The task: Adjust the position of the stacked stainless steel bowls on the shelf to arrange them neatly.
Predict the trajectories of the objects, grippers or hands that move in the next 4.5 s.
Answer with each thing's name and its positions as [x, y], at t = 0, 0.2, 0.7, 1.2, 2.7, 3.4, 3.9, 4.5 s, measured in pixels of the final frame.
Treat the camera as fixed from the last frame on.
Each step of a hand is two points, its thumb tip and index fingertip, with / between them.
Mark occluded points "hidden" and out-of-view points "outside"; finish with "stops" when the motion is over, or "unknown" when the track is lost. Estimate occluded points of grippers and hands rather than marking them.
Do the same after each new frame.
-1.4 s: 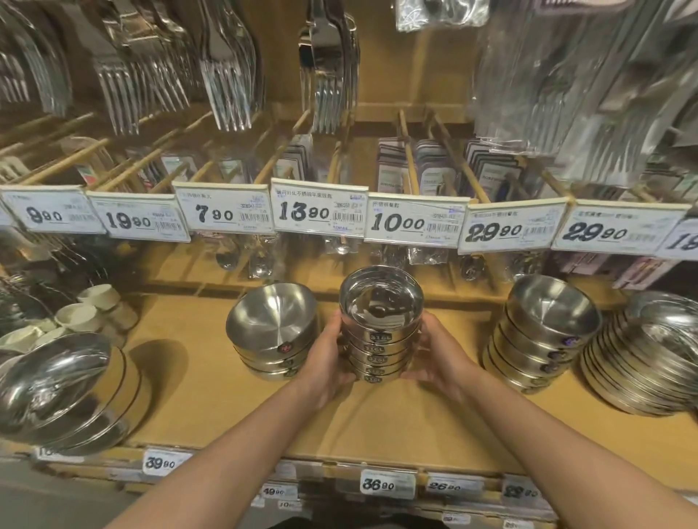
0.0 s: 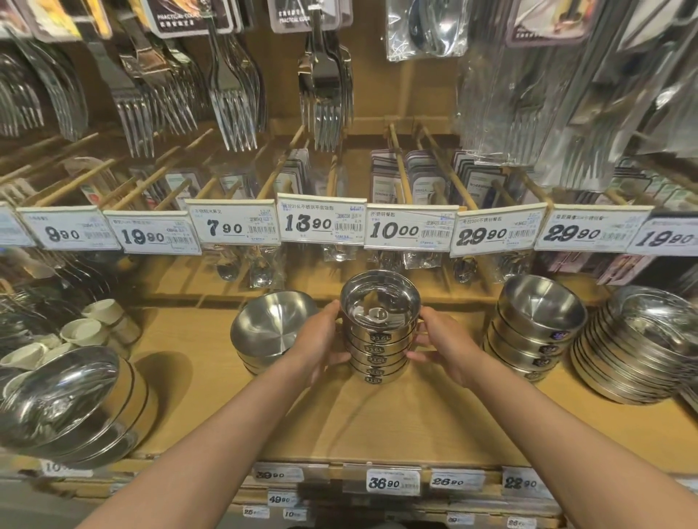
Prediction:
tall stack of small steel bowls: [380, 326] [381, 326] [381, 328] [381, 329] [394, 337] stops
stack of wide polished steel bowls: [74, 406] [74, 406] [74, 406] [74, 406] [74, 406] [79, 402] [137, 357] [153, 323]
left hand: [339, 301]/[357, 309] [339, 289]/[357, 297] [348, 299]/[359, 299] [345, 291]/[360, 296] [72, 435]/[91, 438] [4, 399]/[42, 397] [94, 370]/[100, 374] [105, 335]/[139, 331]
right hand: [413, 303]/[403, 312] [419, 295]/[405, 302] [416, 291]/[399, 301] [418, 297]/[409, 307] [208, 430]/[191, 425] [121, 375]/[89, 389] [161, 343]/[156, 346] [178, 311]/[170, 312]

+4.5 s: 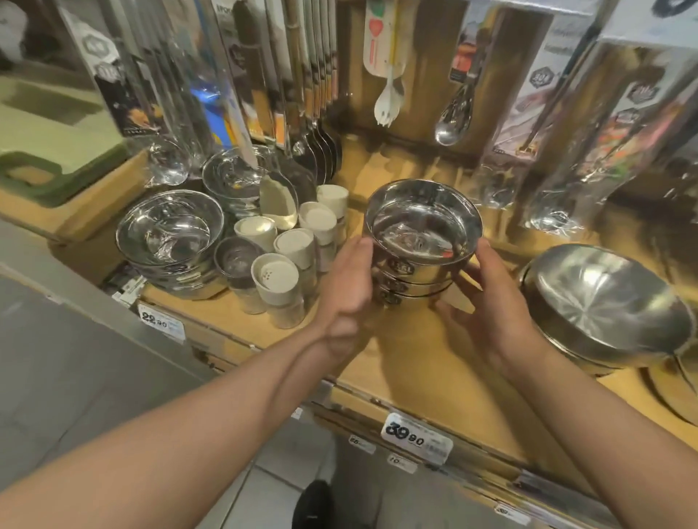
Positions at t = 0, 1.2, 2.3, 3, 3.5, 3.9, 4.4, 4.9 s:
stack of wide polished steel bowls: [421, 238] [392, 227] stops
stack of three brushed steel bowls: [602, 309] [602, 309] [583, 302] [585, 300] [584, 302] [587, 298] [584, 298] [580, 297]
left hand: [372, 235]/[388, 241] [392, 301]/[395, 300] [536, 269]/[543, 286] [529, 270]/[550, 282] [531, 266]/[549, 275] [527, 259]/[552, 266] [522, 256]/[541, 273] [518, 255]/[557, 264]
right hand: [472, 233]/[451, 230] [499, 342]/[484, 322] [666, 315]/[649, 293] [654, 329]/[652, 293] [651, 326]/[648, 292] [661, 323]/[657, 287] [660, 325]/[648, 294] [655, 318]/[634, 285]

